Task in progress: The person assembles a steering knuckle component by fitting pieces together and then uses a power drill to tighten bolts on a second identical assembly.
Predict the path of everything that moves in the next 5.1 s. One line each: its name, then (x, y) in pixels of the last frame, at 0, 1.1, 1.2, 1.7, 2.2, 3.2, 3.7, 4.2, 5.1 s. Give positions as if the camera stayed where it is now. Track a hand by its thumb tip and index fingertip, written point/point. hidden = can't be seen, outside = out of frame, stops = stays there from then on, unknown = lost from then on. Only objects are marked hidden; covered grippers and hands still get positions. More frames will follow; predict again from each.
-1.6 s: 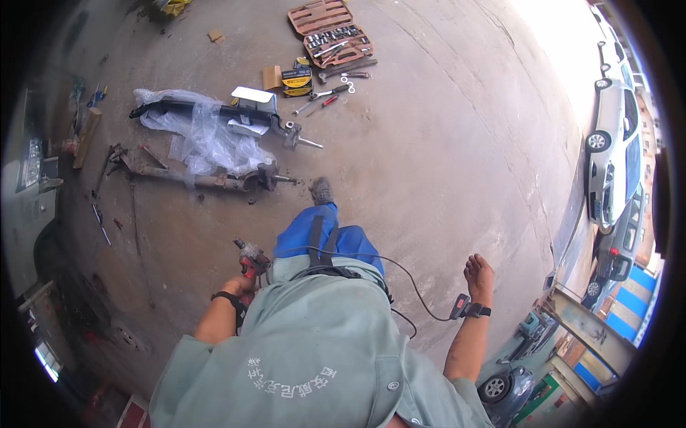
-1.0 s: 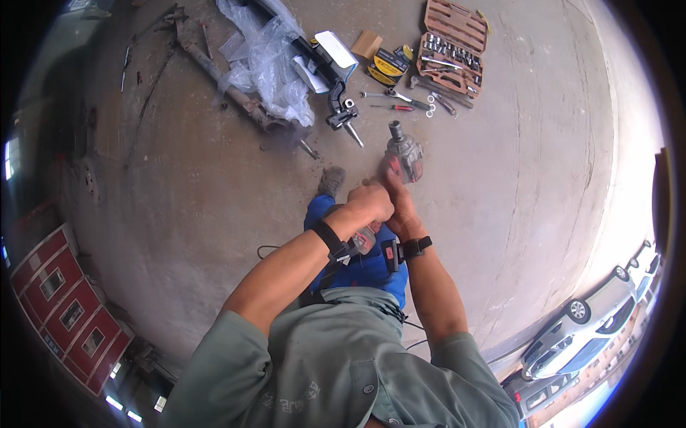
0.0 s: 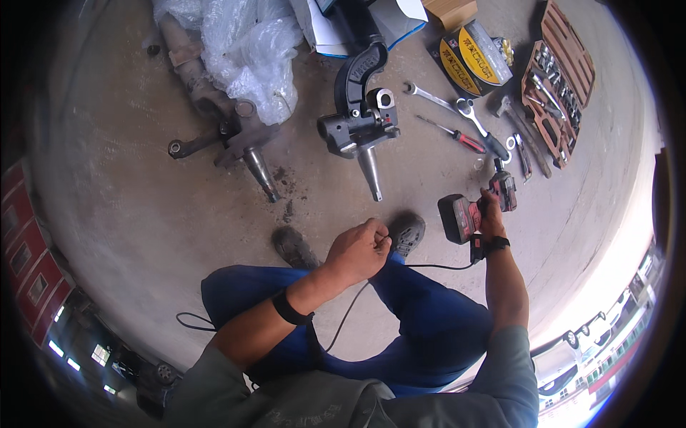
red cordless impact wrench: (488, 200) (476, 192) stops
black axle with steering knuckle: (354, 75) (355, 85) (353, 85) (351, 83) (354, 88) (356, 75) (350, 80) (359, 62) (363, 78)
left hand: (388, 240)/(382, 233) (358, 218)/(355, 208) (353, 229)/(350, 220) (354, 141)/(340, 147) (368, 149)/(365, 142) (368, 143)/(350, 135) (376, 152)/(354, 148) (377, 149)/(347, 137) (372, 150)/(371, 140)
right hand: (482, 187)/(485, 195) (363, 168)/(369, 173) (360, 166)/(368, 174) (357, 170)/(366, 172) (357, 171)/(364, 172) (360, 154)/(365, 162) (371, 165)/(375, 164) (362, 153)/(372, 148) (370, 164)/(375, 158)

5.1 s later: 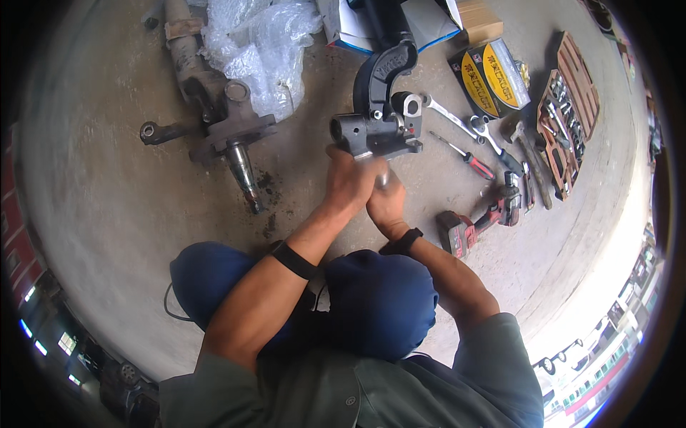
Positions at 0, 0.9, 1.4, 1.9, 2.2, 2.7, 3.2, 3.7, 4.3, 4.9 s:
black axle with steering knuckle: (377, 77) (363, 48) (277, 56) (277, 56) (277, 56) (277, 56) (277, 56) (354, 74) (343, 6) (347, 96)
left hand: (375, 163)/(373, 153) (408, 172)/(365, 145) (449, 151)/(417, 126) (425, 104)/(415, 97) (420, 121)/(416, 107) (127, 78)/(172, 60) (333, 167)/(332, 171) (397, 170)/(395, 172) (388, 151)/(388, 169) (402, 181)/(395, 190)
right hand: (367, 180)/(373, 174) (368, 169)/(372, 174) (411, 87)/(418, 94) (319, 100)/(331, 96) (326, 72)/(336, 72) outside/(433, 5) outside/(412, 4) (429, 29)/(424, 36) (340, 132)/(339, 120) (400, 112)/(410, 105)

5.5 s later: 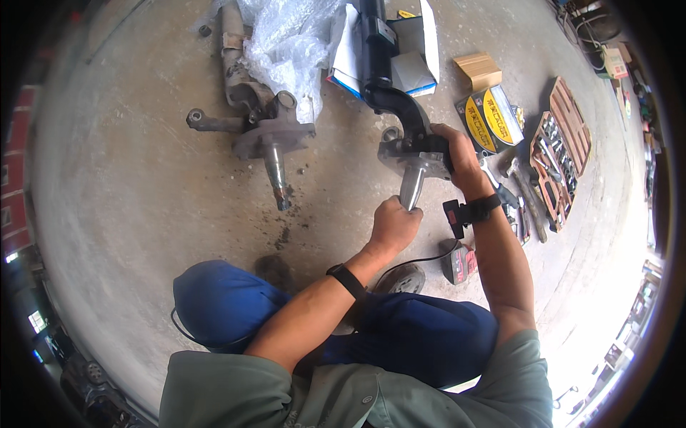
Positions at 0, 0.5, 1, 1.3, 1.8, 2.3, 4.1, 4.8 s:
red cordless impact wrench: (461, 262) (461, 262) (461, 262) (461, 262) (461, 262) (461, 262) (483, 247) (484, 255)
black axle with steering knuckle: (391, 102) (388, 105) (385, 96) (388, 95) (393, 99) (385, 108) (382, 114) (382, 114)
left hand: (414, 208)/(407, 214) (414, 208)/(407, 212) (435, 211)/(425, 211) (441, 213)/(432, 214) (439, 215)/(431, 218) (414, 214)/(410, 221) (446, 222)/(438, 209) (466, 233)/(460, 219)
right hand: (435, 136)/(431, 132) (441, 129)/(436, 134) (456, 130)/(449, 138) (460, 134)/(456, 140) (460, 133)/(467, 139) (419, 118)/(450, 136) (486, 239)/(484, 231) (477, 247)/(471, 246)

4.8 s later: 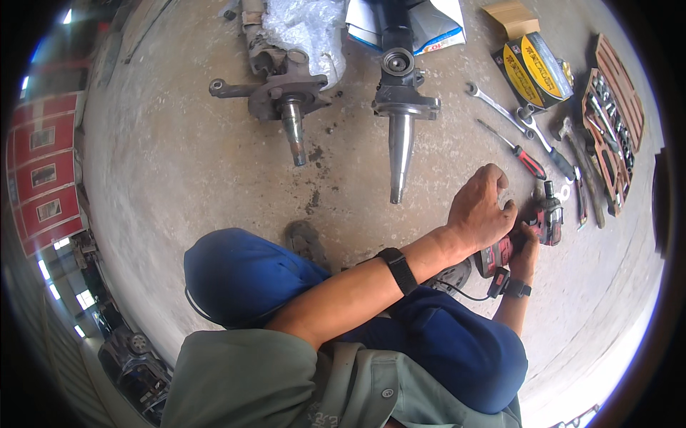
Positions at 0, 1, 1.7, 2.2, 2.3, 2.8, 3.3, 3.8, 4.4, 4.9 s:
red cordless impact wrench: (531, 230) (518, 232) (532, 248) (498, 247) (497, 255) (519, 336) (513, 385) (494, 411) (480, 338) (541, 317)
left hand: (509, 199)/(500, 181) (526, 154)/(531, 172) (550, 163)/(548, 172) (584, 193)/(580, 173) (577, 206)/(574, 190) (629, 283)/(631, 284) (554, 253)/(573, 250) (505, 282)/(525, 284) (545, 289)/(557, 294) (545, 202)/(558, 203)
right hand: (527, 224)/(521, 223) (475, 255)/(491, 209) unknown

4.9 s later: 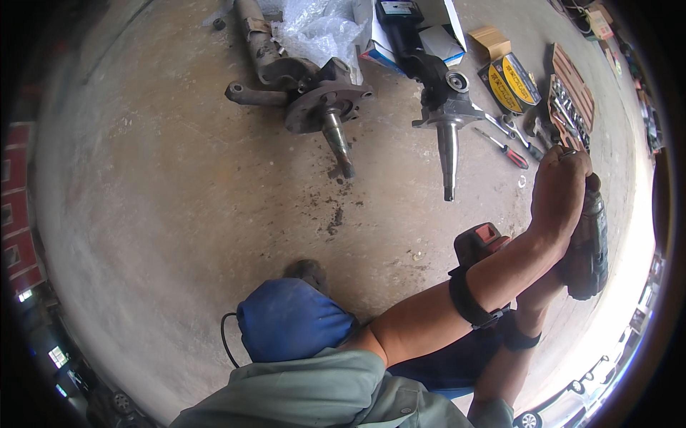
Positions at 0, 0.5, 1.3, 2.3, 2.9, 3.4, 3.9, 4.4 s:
red cordless impact wrench: (573, 251) (579, 263) (581, 265) (578, 251) (578, 251) (578, 247) (524, 219) (481, 213)
left hand: (581, 166)/(585, 166) (590, 180)/(596, 191) (587, 186)/(593, 193) (583, 172)/(587, 182) (583, 173)/(585, 181) (581, 171)/(586, 178) (511, 167)/(529, 175) (604, 154)/(585, 137)
right hand: (561, 210)/(567, 200) (560, 220)/(567, 206) (565, 228)/(574, 212) (554, 244)/(568, 225) (554, 243)/(569, 222) (556, 239)/(569, 216) (508, 222)/(517, 210) (473, 229)/(480, 220)

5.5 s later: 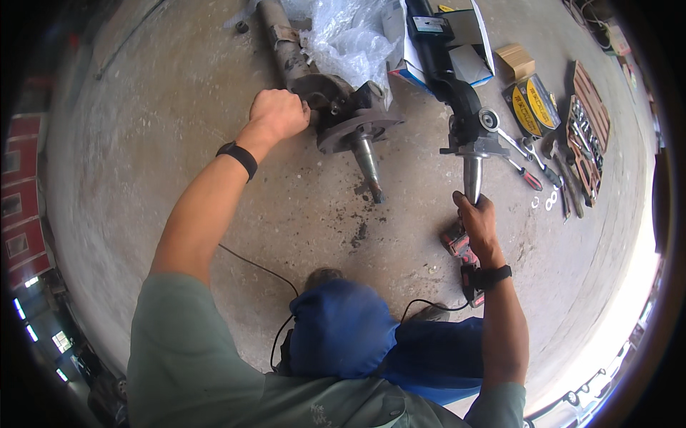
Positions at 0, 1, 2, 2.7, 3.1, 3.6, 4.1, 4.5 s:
black axle with steering knuckle: (454, 92) (436, 41) (430, 19) (434, 22) (450, 85) (458, 93) (463, 97) (466, 99)
rusty axle with steering knuckle: (316, 91) (273, 56) (269, 31) (273, 37) (282, 102) (276, 102) (284, 105) (287, 107)
left hand: (306, 104)/(287, 117) (264, 123)/(250, 133) (265, 125)/(251, 132) (267, 128)/(254, 134) (265, 124)/(251, 131) (256, 126)/(245, 129) (262, 124)/(252, 129) (263, 123)/(253, 129)

